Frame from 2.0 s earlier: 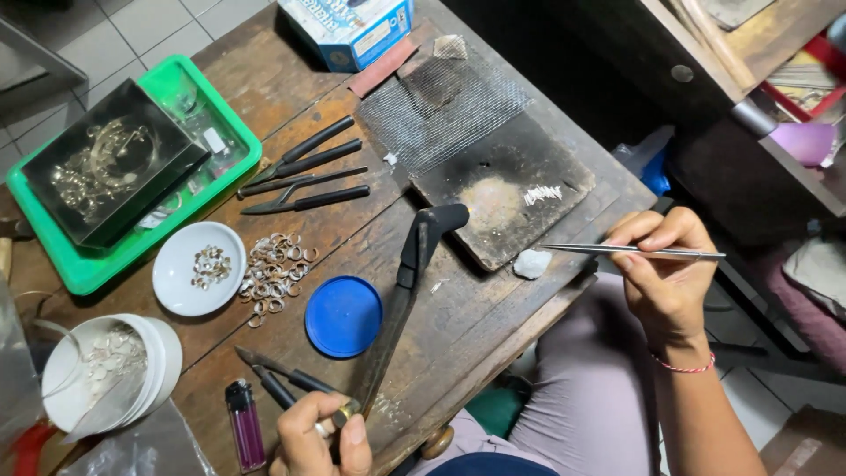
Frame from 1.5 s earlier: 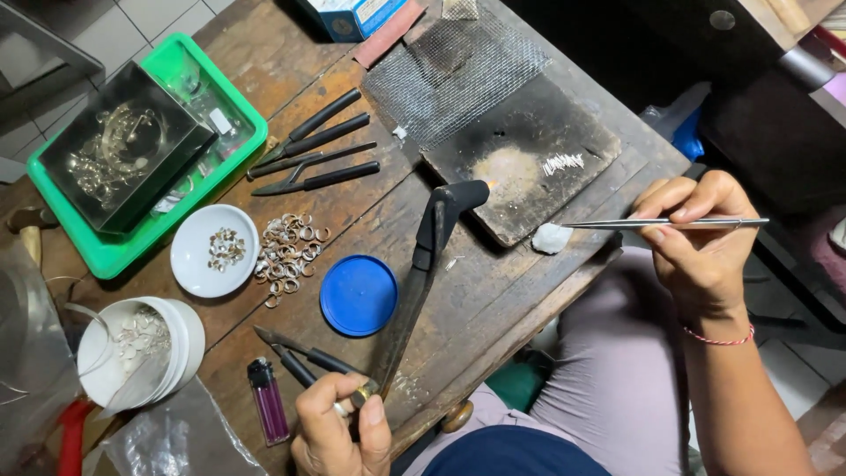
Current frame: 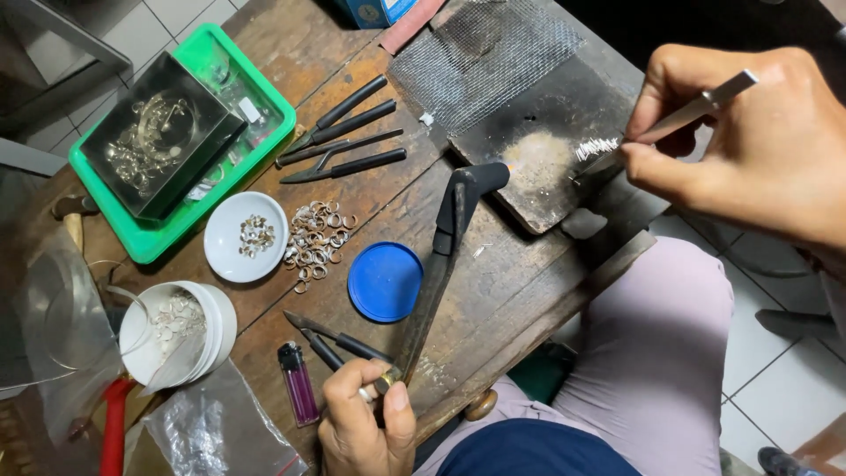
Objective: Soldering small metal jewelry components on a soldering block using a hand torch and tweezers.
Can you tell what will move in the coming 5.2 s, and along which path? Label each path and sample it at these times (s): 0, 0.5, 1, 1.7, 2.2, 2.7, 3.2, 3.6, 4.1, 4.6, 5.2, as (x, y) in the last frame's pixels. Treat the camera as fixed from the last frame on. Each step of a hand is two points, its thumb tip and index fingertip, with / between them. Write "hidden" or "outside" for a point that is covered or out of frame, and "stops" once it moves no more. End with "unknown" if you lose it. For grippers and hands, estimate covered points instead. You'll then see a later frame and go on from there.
black hand torch: (438, 271) (438, 274) (457, 279) (465, 279) (466, 280) (465, 277) (467, 278) (464, 277) (446, 271) (453, 274) (459, 264)
long steel tweezers: (674, 122) (703, 156) (645, 225) (645, 225) (642, 226) (643, 224) (642, 225) (641, 225) (662, 212) (706, 176) (692, 244)
left hand: (397, 389)/(377, 370) (394, 388)/(378, 374) (405, 387)/(393, 371) (407, 388)/(397, 371) (408, 389)/(400, 372) (410, 389)/(400, 372) (410, 391)/(401, 373) (407, 392)/(394, 374) (397, 389)/(383, 371) stops
right hand: (629, 155)/(647, 146) (671, 147)/(725, 150) (628, 218)/(660, 232) (626, 218)/(661, 229) (622, 220)/(656, 231) (625, 218)/(658, 230) (622, 220)/(657, 231) (624, 218)/(658, 230) (647, 210)/(680, 215) (671, 163)/(736, 166) (646, 235)/(688, 235)

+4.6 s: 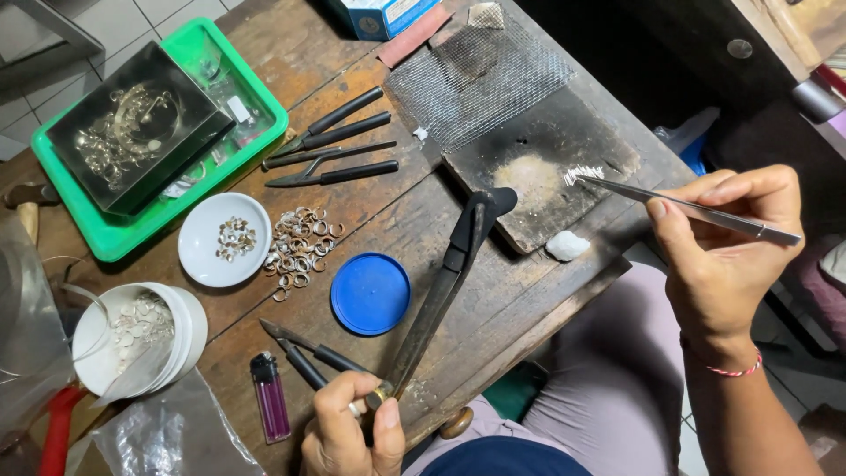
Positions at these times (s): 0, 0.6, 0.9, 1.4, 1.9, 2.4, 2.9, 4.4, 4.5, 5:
black hand torch: (444, 288) (453, 279) (455, 286) (456, 282) (457, 279) (442, 276) (455, 279) (450, 273) (447, 271) (454, 285)
long steel tweezers: (689, 209) (675, 271) (566, 315) (563, 317) (555, 286) (506, 308) (653, 230) (511, 315) (491, 323) (638, 231)
right hand: (657, 195)/(716, 201) (632, 260)/(671, 263) (540, 310)/(546, 309) (530, 310)/(538, 306) (526, 292)/(535, 290) (509, 307)/(503, 308) (631, 224)/(655, 233) (499, 315)/(528, 327) (489, 317)/(512, 336) (619, 226)/(646, 236)

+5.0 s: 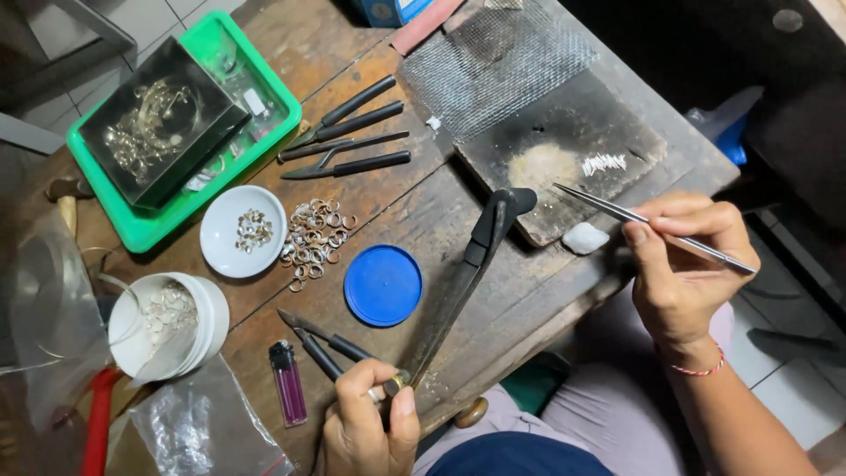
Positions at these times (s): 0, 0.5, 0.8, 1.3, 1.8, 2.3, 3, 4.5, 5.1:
black hand torch: (461, 280) (448, 286) (444, 287) (427, 286) (418, 290) (412, 287) (466, 293) (461, 290) (446, 298)
long steel tweezers: (654, 227) (657, 230) (656, 229) (681, 229) (696, 244) (705, 229) (664, 225) stops
left hand: (403, 394)/(390, 374) (395, 391)/(376, 374) (395, 391)/(371, 376) (384, 391)/(357, 379) (381, 389)/(353, 376) (366, 398)/(351, 383) (396, 401)/(389, 383) (401, 401)/(386, 379) (389, 402)/(365, 387)
right hand: (634, 221)/(663, 233) (633, 223)/(662, 233) (633, 222)/(662, 233) (661, 225)/(691, 233) (670, 243)/(699, 247) (683, 232)/(716, 230) (642, 219)/(672, 226) stops

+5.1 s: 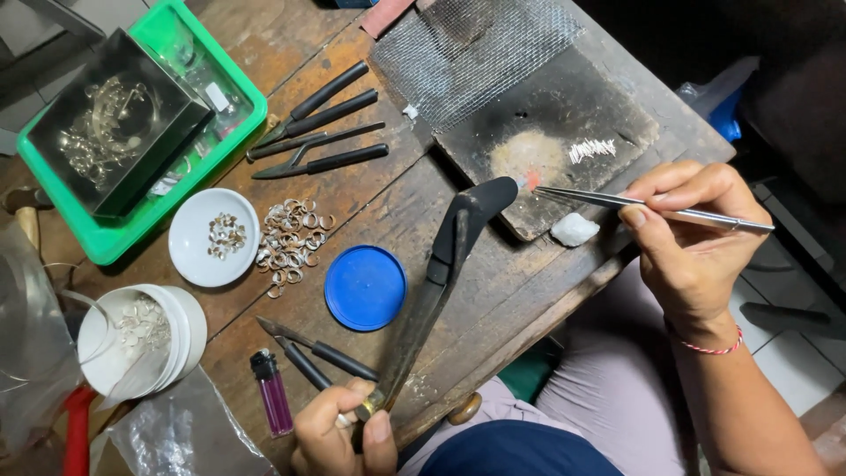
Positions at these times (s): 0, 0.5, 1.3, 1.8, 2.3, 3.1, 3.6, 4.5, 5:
black hand torch: (431, 297) (434, 292) (407, 290) (374, 293) (409, 293) (428, 280) (429, 276) (421, 279) (433, 262)
long steel tweezers: (654, 209) (654, 206) (656, 201) (709, 183) (715, 165) (577, 305) (561, 308) (635, 234) (676, 193)
left hand: (375, 410)/(350, 394) (381, 405)/(361, 386) (368, 406)/(342, 386) (357, 395)/(356, 407) (356, 425)/(343, 397) (369, 422)/(345, 387) (365, 422)/(345, 387) (374, 400)/(371, 383) (379, 378)/(371, 361)
right hand: (630, 205)/(661, 211) (630, 201)/(662, 210) (633, 198)/(666, 203) (679, 178)/(725, 179) (692, 156)/(754, 142) (549, 307)/(580, 308) (531, 305)/(551, 309) (473, 367)/(513, 375) (656, 188)/(699, 199)

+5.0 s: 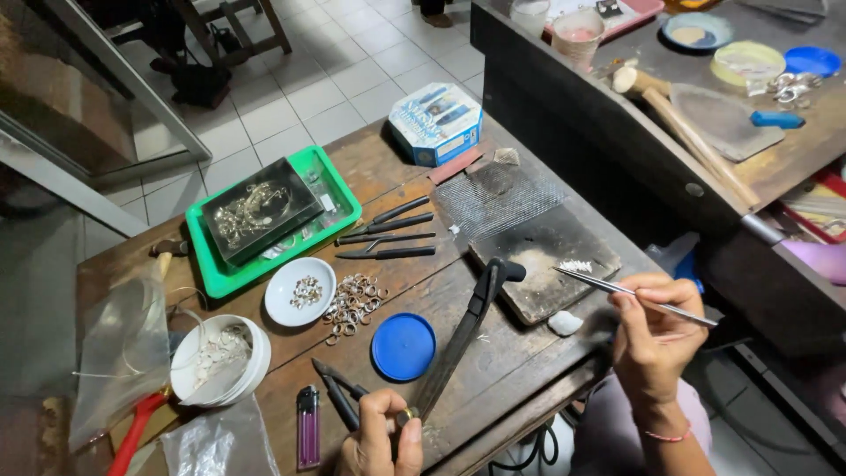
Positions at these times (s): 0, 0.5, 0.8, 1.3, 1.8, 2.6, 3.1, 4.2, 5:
black hand torch: (465, 331) (476, 333) (472, 330) (469, 331) (463, 329) (467, 341) (471, 344) (444, 344) (471, 353)
long steel tweezers: (634, 295) (632, 296) (624, 285) (578, 359) (628, 303) (628, 300) (629, 300) (652, 301) (631, 301)
right hand: (622, 291)/(649, 300) (620, 290)/(643, 299) (619, 282)/(642, 287) (559, 357)/(587, 363) (614, 298)/(650, 306) (611, 292)/(649, 302) (611, 294)/(647, 302) (635, 296)/(670, 299) (614, 296)/(649, 301)

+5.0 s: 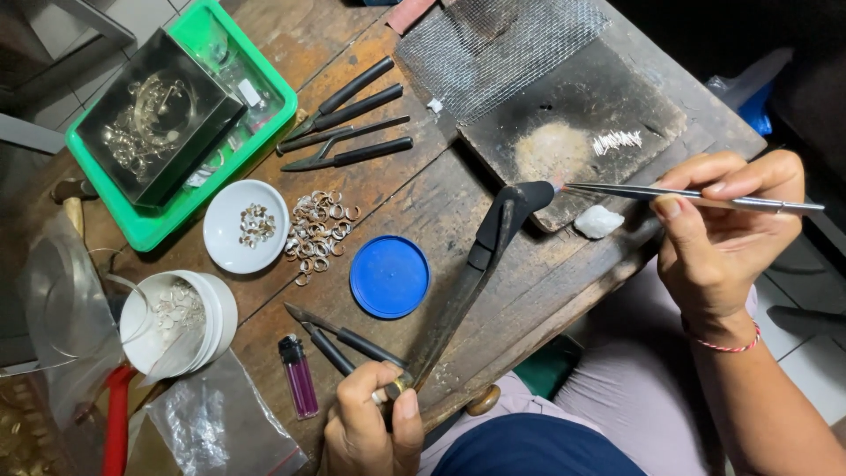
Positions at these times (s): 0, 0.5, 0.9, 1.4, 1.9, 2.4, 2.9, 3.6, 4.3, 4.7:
black hand torch: (467, 284) (465, 283) (454, 277) (466, 282) (446, 280) (470, 285) (439, 282) (464, 263) (426, 258) (430, 249)
long steel tweezers: (693, 197) (694, 197) (694, 197) (695, 194) (695, 190) (694, 186) (743, 149) (592, 278) (507, 311) hidden
left hand: (405, 394)/(394, 376) (404, 395)/(391, 373) (401, 391)/(385, 371) (408, 394)/(393, 372) (397, 394)/(377, 372) (407, 395)/(396, 374) (382, 398)/(367, 382) (395, 403)/(375, 369) (375, 399)/(363, 366) (390, 367)/(381, 348)
right hand: (668, 191)/(723, 193) (666, 192)/(723, 193) (667, 191)/(724, 193) (670, 189)/(724, 190) (670, 186)/(722, 187) (672, 179)/(727, 179) (698, 134)/(792, 127) (558, 276)/(608, 267) (533, 297)/(511, 298) (463, 330)/(491, 357)

